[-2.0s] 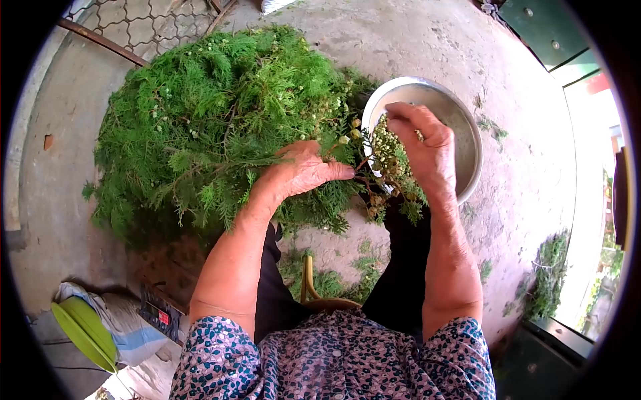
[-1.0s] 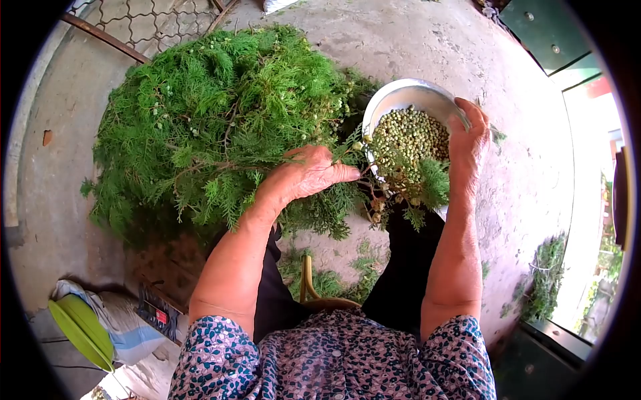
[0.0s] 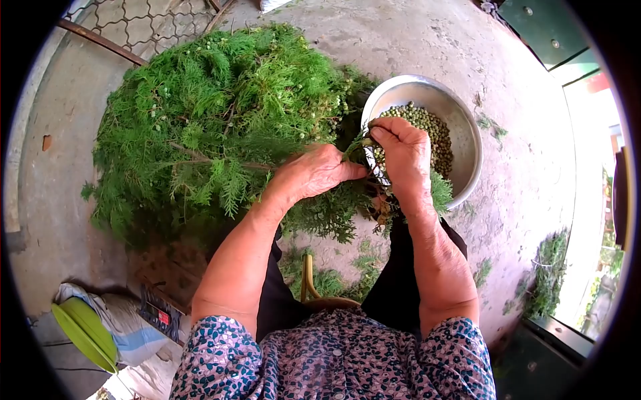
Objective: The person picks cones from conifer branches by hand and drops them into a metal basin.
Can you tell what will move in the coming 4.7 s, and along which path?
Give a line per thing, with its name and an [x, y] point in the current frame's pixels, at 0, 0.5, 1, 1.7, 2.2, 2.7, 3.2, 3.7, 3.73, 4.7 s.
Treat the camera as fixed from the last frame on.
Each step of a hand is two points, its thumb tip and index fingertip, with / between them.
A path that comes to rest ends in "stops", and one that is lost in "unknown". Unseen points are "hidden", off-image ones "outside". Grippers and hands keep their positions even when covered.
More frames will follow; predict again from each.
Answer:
conifer branch with cones: [319, 174] [312, 174] [314, 177] [304, 165] [293, 165] [302, 164] [306, 156] [309, 152] [309, 152] [273, 145]
small pale green cone: hidden hidden hidden hidden hidden [406, 113] [455, 101] [439, 102] [438, 102] [316, 176]
left hand: [360, 175]/[326, 179] [356, 172]/[311, 177] [355, 181]/[326, 179] [342, 151]/[304, 162] [334, 154]/[299, 160] [334, 154]/[297, 165] [334, 142]/[295, 160] [336, 140]/[293, 159] [335, 141]/[294, 159] [301, 185]/[285, 141]
right hand: [375, 131]/[373, 124] [443, 106]/[450, 95] [372, 131]/[374, 124] [395, 137]/[390, 126] [364, 156]/[362, 141] [410, 105]/[395, 113] [462, 105]/[454, 93] [443, 103]/[435, 92] [442, 103]/[434, 92] [320, 192]/[311, 159]

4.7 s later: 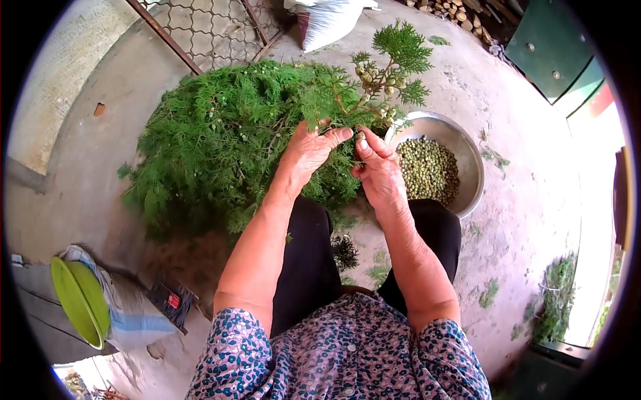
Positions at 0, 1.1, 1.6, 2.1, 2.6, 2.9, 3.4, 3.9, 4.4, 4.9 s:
conifer branch with cones: [340, 112] [353, 207] [338, 207] [336, 209] [333, 209] [329, 209] [329, 210] [331, 210] [331, 211] [275, 208]
small pale green cone: hidden hidden hidden [382, 180] [379, 179] [398, 175] [472, 164] hidden hidden hidden
small pale green cone: hidden hidden hidden [373, 186] [372, 186] [376, 181] [374, 181] [378, 181] [410, 173] hidden
left hand: [355, 130]/[344, 116] [357, 230]/[355, 210] [347, 241]/[334, 222] [339, 229]/[335, 221] [339, 228]/[328, 217] [336, 229]/[322, 216] [325, 228]/[329, 226] [333, 229]/[325, 217] [331, 231]/[323, 219] [287, 226]/[275, 225]
right hand: [364, 141]/[358, 128] [423, 226]/[422, 214] [378, 211]/[378, 202] [460, 181]/[466, 170] [375, 192]/[374, 182] [395, 185]/[401, 177] [467, 171]/[475, 162] [388, 190]/[399, 180] [410, 173]/[406, 170] [470, 166]/[481, 153]

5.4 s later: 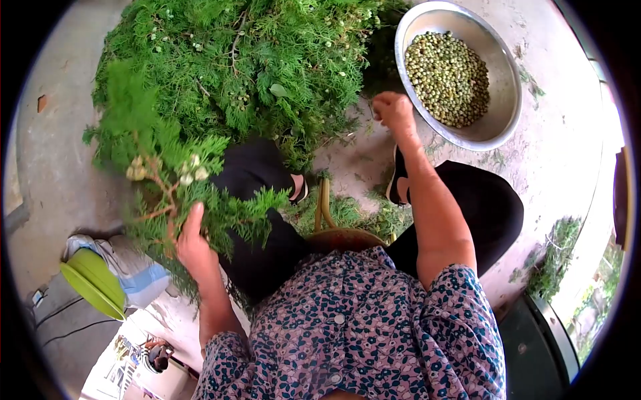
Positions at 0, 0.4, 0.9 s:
conifer branch with cones: [172, 205] [146, 236] [129, 248]
left hand: [202, 214]/[193, 205] [184, 242]/[167, 231] [176, 241]/[157, 238]
right hand: [374, 104]/[372, 103] [333, 123]/[331, 119] [338, 128]/[338, 125]

